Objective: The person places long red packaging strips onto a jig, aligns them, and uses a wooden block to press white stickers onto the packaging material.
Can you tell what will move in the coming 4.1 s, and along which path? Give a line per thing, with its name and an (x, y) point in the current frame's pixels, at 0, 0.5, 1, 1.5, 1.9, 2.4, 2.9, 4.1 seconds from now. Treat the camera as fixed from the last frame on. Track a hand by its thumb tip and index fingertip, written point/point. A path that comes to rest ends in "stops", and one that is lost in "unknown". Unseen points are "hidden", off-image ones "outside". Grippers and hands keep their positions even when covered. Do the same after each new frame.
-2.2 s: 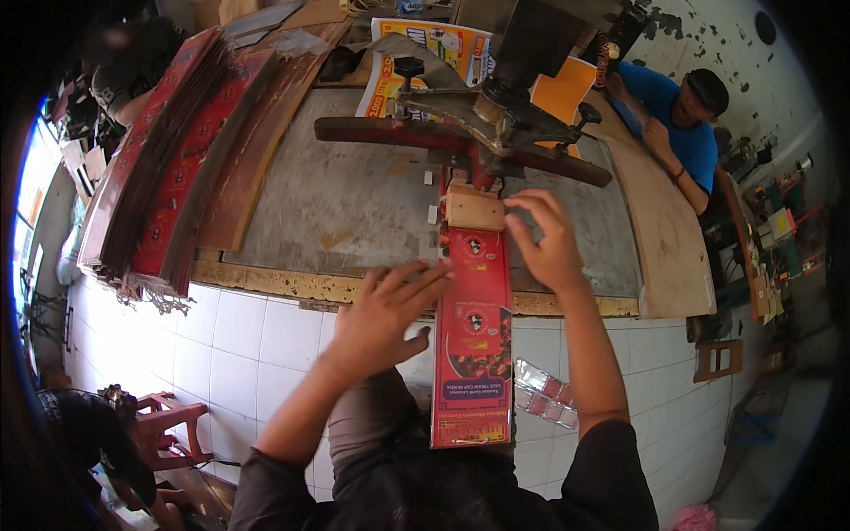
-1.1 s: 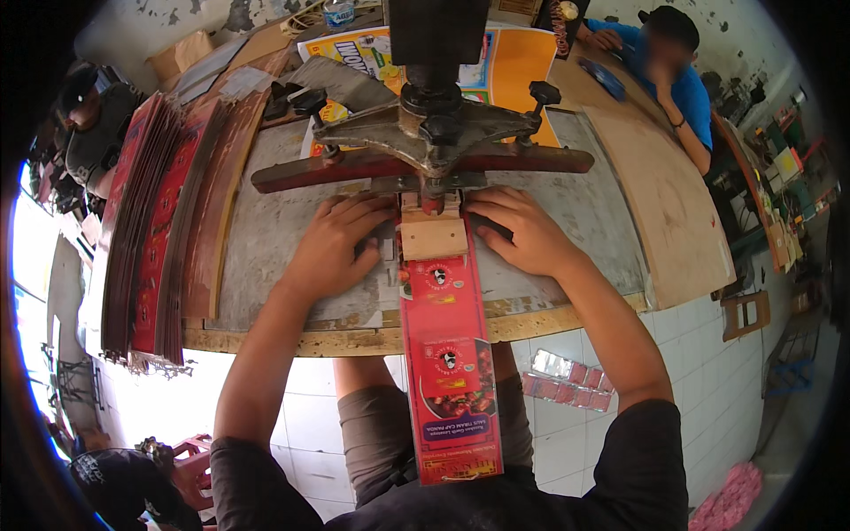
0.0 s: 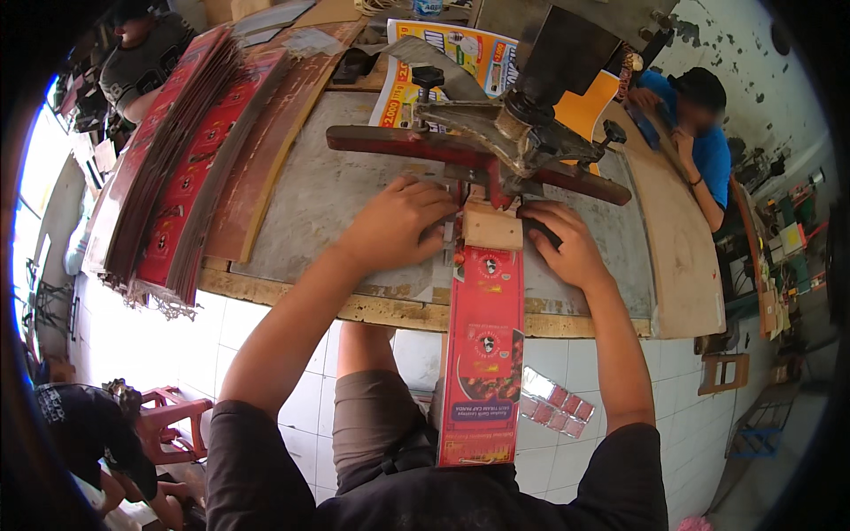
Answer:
wooden block: (493, 227) (495, 232) (633, 245) (667, 200) (672, 197) stops
left hand: (433, 233)/(453, 208) (462, 299)/(472, 254) (342, 336)/(321, 301) (344, 315)/(314, 304) (344, 314)/(311, 311) (344, 313)/(307, 312) (343, 310)/(306, 309) (345, 328)/(318, 303)
right hand: (534, 234)/(529, 211) (508, 267)/(518, 231) (640, 273)/(647, 260) (669, 209)/(676, 204) (673, 208)/(679, 200) (673, 212)/(681, 199) (673, 213)/(681, 199) (612, 288)/(625, 267)

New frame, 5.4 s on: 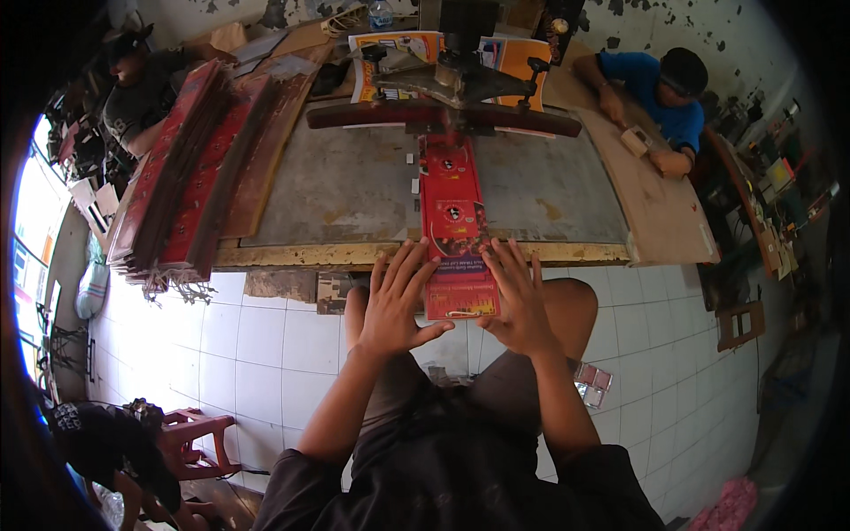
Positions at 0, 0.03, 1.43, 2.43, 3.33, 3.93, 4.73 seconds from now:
left hand: (458, 326)/(433, 258) (458, 326)/(432, 257) (457, 323)/(427, 252) (457, 325)/(427, 252) (419, 268)/(429, 223) (411, 266)/(422, 223) (412, 269)/(422, 223)
right hand: (468, 326)/(487, 251) (468, 327)/(487, 251) (468, 325)/(488, 254) (470, 321)/(486, 255) (476, 249)/(482, 212) (465, 251)/(476, 211) (464, 252)/(476, 212)

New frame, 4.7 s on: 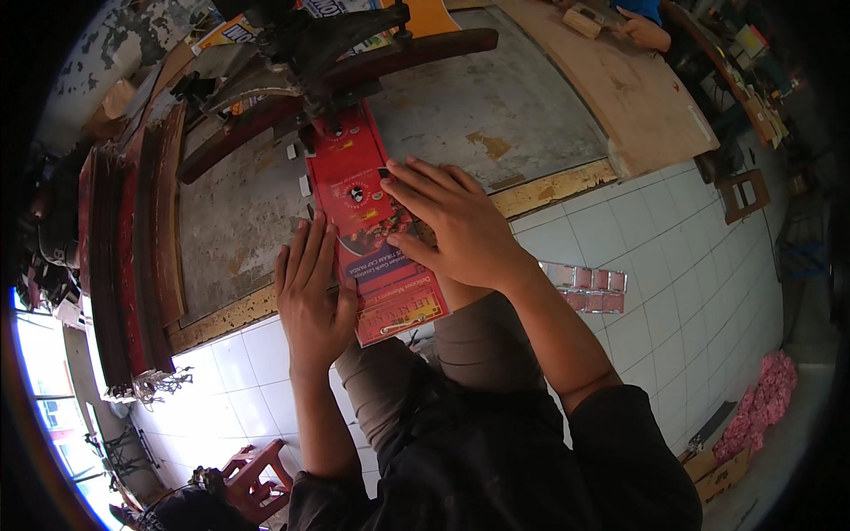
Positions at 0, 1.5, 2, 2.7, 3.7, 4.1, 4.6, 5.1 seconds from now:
wooden block: (584, 20) (584, 20) (584, 20) (576, 18) (580, 21) (579, 22) (580, 32) (495, 131)
left hand: (343, 282)/(331, 225) (356, 278)/(337, 223) (347, 299)/(334, 252) (350, 278)/(336, 273) (347, 280)/(331, 268) (342, 276)/(332, 266) (355, 270)/(349, 234) (361, 270)/(354, 228)
right hand: (394, 241)/(392, 183) (408, 232)/(398, 176) (484, 118)/(485, 94) (568, 35)/(592, 14) (567, 36)/(582, 18) (572, 38)/(580, 20) (581, 43)/(580, 29) (549, 176)/(540, 136)

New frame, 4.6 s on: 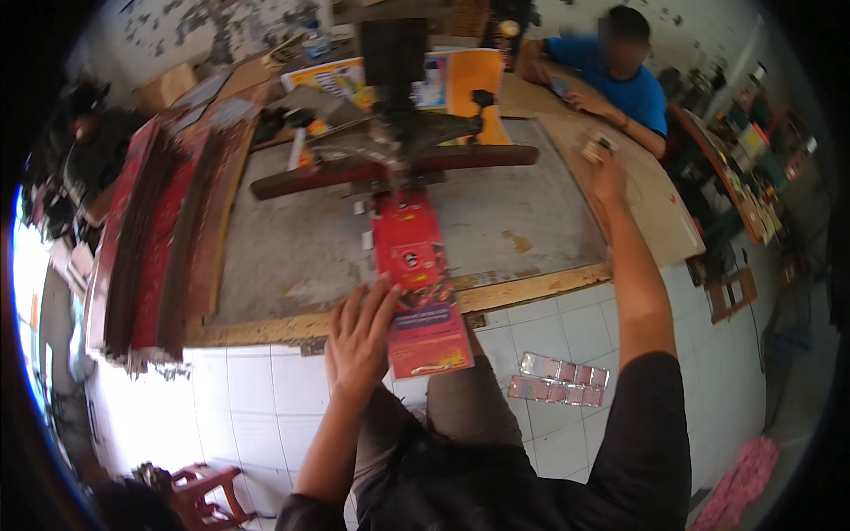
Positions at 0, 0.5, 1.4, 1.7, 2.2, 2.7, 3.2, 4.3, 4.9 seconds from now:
wooden block: (598, 149) (526, 233) (396, 228) (393, 226) (395, 224) (402, 226) stops
long red packaging strip: (417, 279) (420, 279) (423, 281) (422, 289) (423, 289) (416, 289) (414, 292) (413, 295) (407, 297)
left hand: (387, 322)/(391, 290) (392, 322)/(397, 286) (395, 323)/(399, 287) (395, 325)/(400, 292) (403, 327)/(406, 296) (381, 335)/(388, 288) (348, 246)/(363, 213) (344, 254)/(361, 220) (340, 253)/(358, 218)
right hand: (597, 159)/(598, 145) (558, 271)/(557, 240) (414, 248)/(402, 224) (414, 249)/(404, 224) (418, 247)/(414, 219) (440, 222)/(442, 211) (449, 215)/(441, 206) (450, 222)/(434, 208) (446, 221)/(431, 207)

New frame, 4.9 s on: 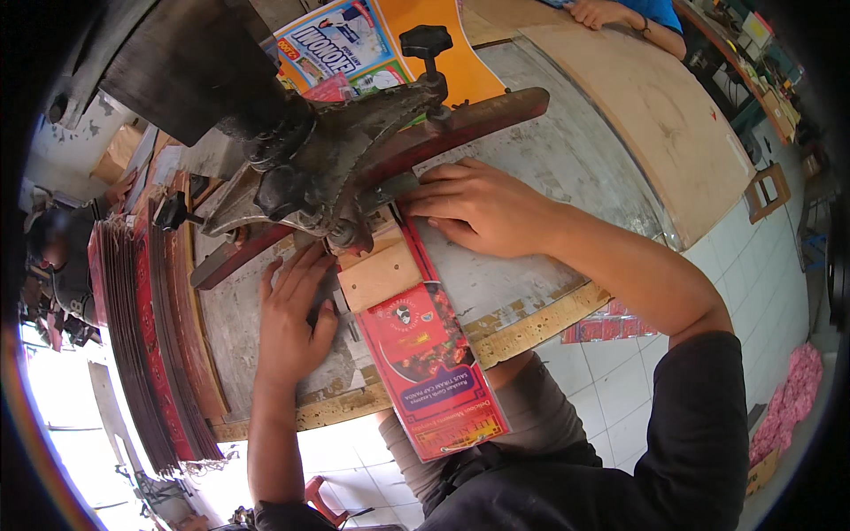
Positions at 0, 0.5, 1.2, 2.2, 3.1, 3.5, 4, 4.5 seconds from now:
wooden block: (379, 272) (379, 272) (376, 267) (569, 330) (622, 53) stops
left hand: (322, 310)/(326, 259) (322, 306)/(326, 257) (362, 315)/(340, 270) (435, 456)/(405, 447) (356, 374)/(304, 420) (358, 377)/(307, 426) (354, 370)/(304, 422) (352, 370)/(302, 423)
right hand: (440, 226)/(414, 212) (440, 223)/(414, 210) (424, 259)/(418, 225) (616, 328)/(619, 297) (636, 65)/(637, 55) (639, 67)/(637, 55) stops

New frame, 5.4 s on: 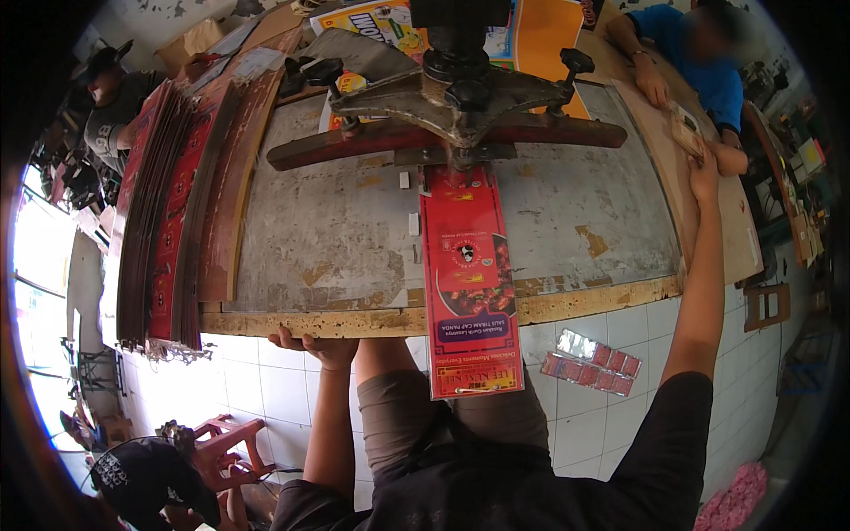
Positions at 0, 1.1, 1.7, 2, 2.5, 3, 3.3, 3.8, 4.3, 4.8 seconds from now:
left hand: (364, 312)/(304, 338) (354, 311)/(302, 330) (348, 311)/(302, 325) (346, 311)/(304, 327) (347, 311)/(308, 319) (345, 314)/(314, 309) (346, 312)/(317, 304) (347, 317)/(320, 303) (347, 319)/(320, 304) (327, 319)/(310, 298)
right hand: (691, 154)/(696, 134) (691, 157)/(696, 136) (690, 158)/(696, 137) (690, 158)/(698, 139) (691, 166)/(701, 146) (654, 208)/(669, 187) (584, 281)/(585, 258) (581, 298)/(583, 267) (578, 303)/(584, 268) (502, 384)/(522, 326)

